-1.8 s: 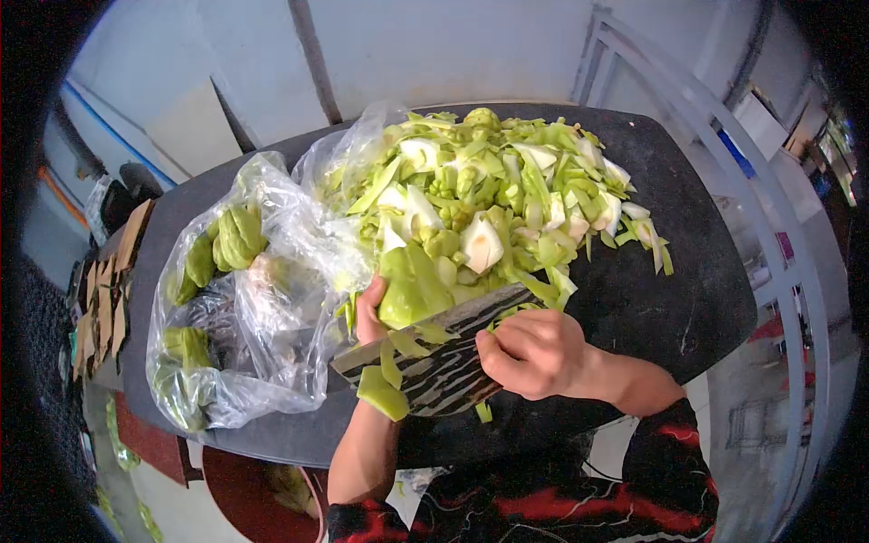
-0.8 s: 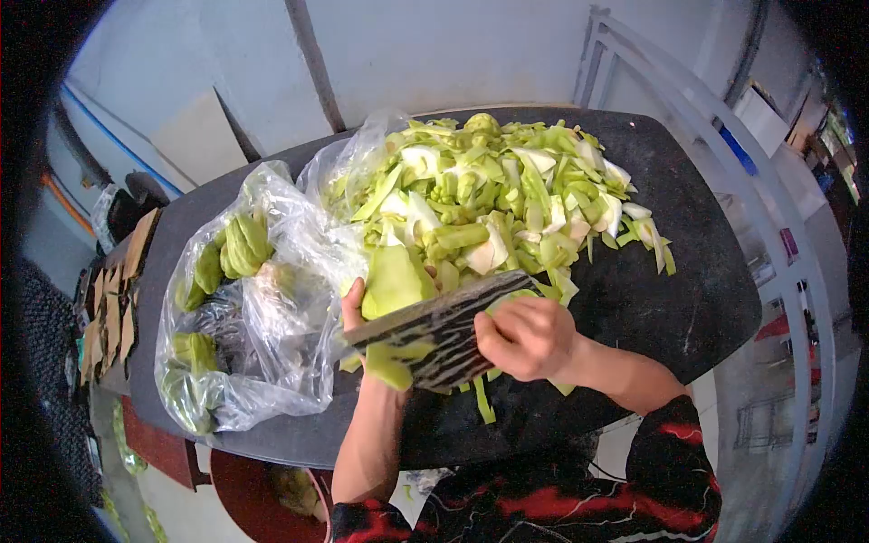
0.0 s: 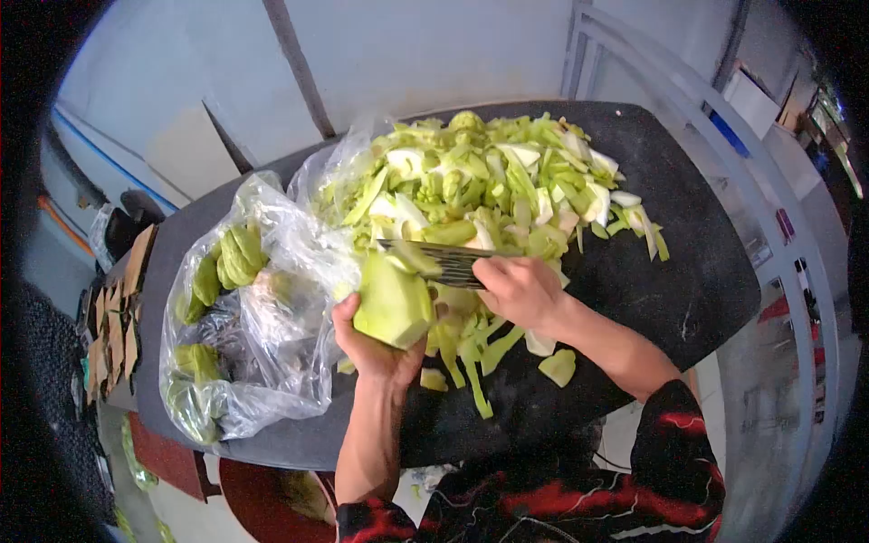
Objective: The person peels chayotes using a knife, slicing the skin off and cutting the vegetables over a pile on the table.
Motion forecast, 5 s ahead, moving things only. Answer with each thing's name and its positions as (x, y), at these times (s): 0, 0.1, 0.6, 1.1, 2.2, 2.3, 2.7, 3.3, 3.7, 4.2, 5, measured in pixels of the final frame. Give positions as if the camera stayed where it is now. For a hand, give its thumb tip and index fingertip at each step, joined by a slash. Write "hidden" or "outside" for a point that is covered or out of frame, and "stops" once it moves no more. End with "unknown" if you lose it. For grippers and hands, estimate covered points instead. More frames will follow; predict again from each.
pale green chayote: (392, 301) (394, 301) (387, 283) (389, 300) (385, 305) (382, 277) (393, 294) (394, 288) (392, 305) (375, 288) (375, 285)
dark patterned cleaver knife: (445, 265) (444, 263) (425, 333) (443, 267) (444, 281) (431, 317) (446, 258) (426, 341) (446, 267) (426, 329) (425, 324)
left hand: (344, 294)/(391, 264) (346, 297)/(395, 260) (348, 295)/(396, 261) (347, 298)/(389, 262) (339, 294)/(377, 259) (344, 299)/(384, 267) (348, 291)/(385, 260) (350, 297)/(397, 264) (356, 309)/(390, 260) (328, 292)/(379, 265) (333, 312)/(379, 278)
right hand: (477, 281)/(487, 276) (480, 283)/(491, 275) (473, 324)/(467, 320) (481, 292)/(488, 286) (484, 290)/(490, 284) (482, 321)/(478, 307) (483, 285)/(494, 273) (474, 331)/(474, 324) (484, 288)/(484, 276) (473, 327)/(473, 323) (482, 330)/(475, 317)

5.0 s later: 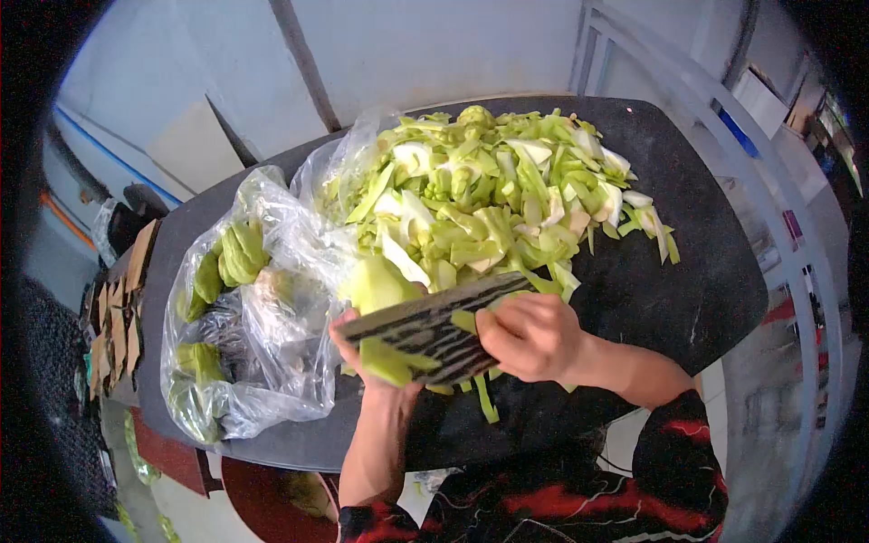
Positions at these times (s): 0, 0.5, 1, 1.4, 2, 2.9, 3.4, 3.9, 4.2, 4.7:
pale green chayote: (380, 288) (374, 285) (388, 297) (380, 284) (379, 294) (396, 311) (399, 309) (400, 308) (396, 299) (385, 307)
dark patterned cleaver knife: (432, 331) (438, 319) (430, 347) (436, 324) (433, 343) (452, 264) (452, 274) (461, 254) (428, 355) (442, 293)
left hand: (336, 316)/(385, 280) (317, 303)/(382, 266) (334, 306)/(397, 272) (331, 313)/(385, 263) (336, 309)/(391, 264) (346, 324)/(401, 263) (348, 316)/(399, 260) (348, 321)/(406, 261) (350, 300)/(403, 260) (343, 296)/(388, 259)
right hand: (491, 338)/(485, 325) (495, 328)/(497, 318) (481, 342)/(480, 339) (497, 329)/(492, 315) (489, 341)/(487, 334) (495, 282)/(503, 277) (499, 291)/(502, 284) (500, 272)/(508, 271) (484, 350)/(483, 344) (488, 306)/(488, 301)

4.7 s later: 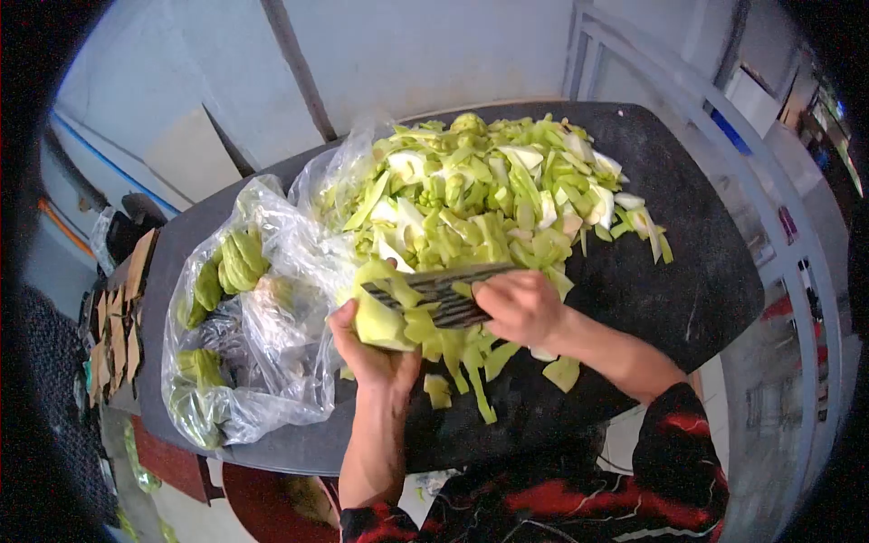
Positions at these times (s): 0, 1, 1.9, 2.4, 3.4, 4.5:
pale green chayote: (383, 310) (392, 300) (389, 287) (393, 317) (383, 310) (386, 301)
dark patterned cleaver knife: (437, 296) (423, 356) (430, 331) (436, 293) (429, 309) (421, 354)
right hand: (482, 308)/(482, 303) (474, 344)/(474, 339) (482, 328)/(479, 323) (484, 308)/(491, 295) (474, 318)/(478, 311) (470, 341)/(468, 341)

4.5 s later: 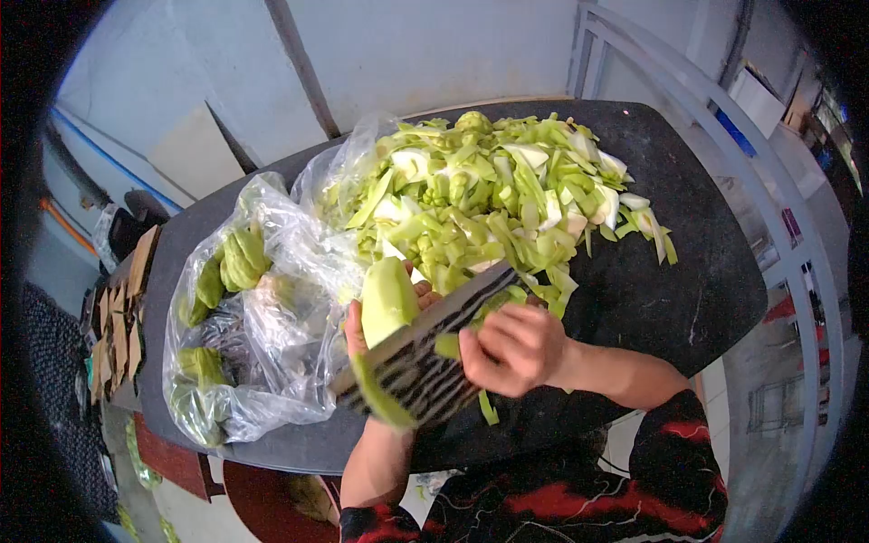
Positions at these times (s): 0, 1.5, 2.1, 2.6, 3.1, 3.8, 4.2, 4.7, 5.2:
pale green chayote: (388, 301) (371, 311) (378, 316) (385, 318) (382, 320) (383, 323) (389, 323) stops
dark patterned cleaver knife: (424, 356) (383, 326) (401, 321) (404, 325) (428, 336) (433, 353) (433, 333) (427, 339) (421, 335)
left hand: (347, 304)/(405, 267) (320, 298)/(351, 279) (331, 292)/(363, 274) (336, 296)/(365, 278) (336, 301)/(362, 282) stops
right hand: (474, 343)/(472, 342) (423, 371)/(437, 362) (429, 362)/(441, 352) (427, 361)/(441, 356) (435, 376)/(443, 370) (434, 388)/(444, 381) (444, 372)/(450, 367) (441, 369)/(454, 370) (440, 366)/(452, 366)

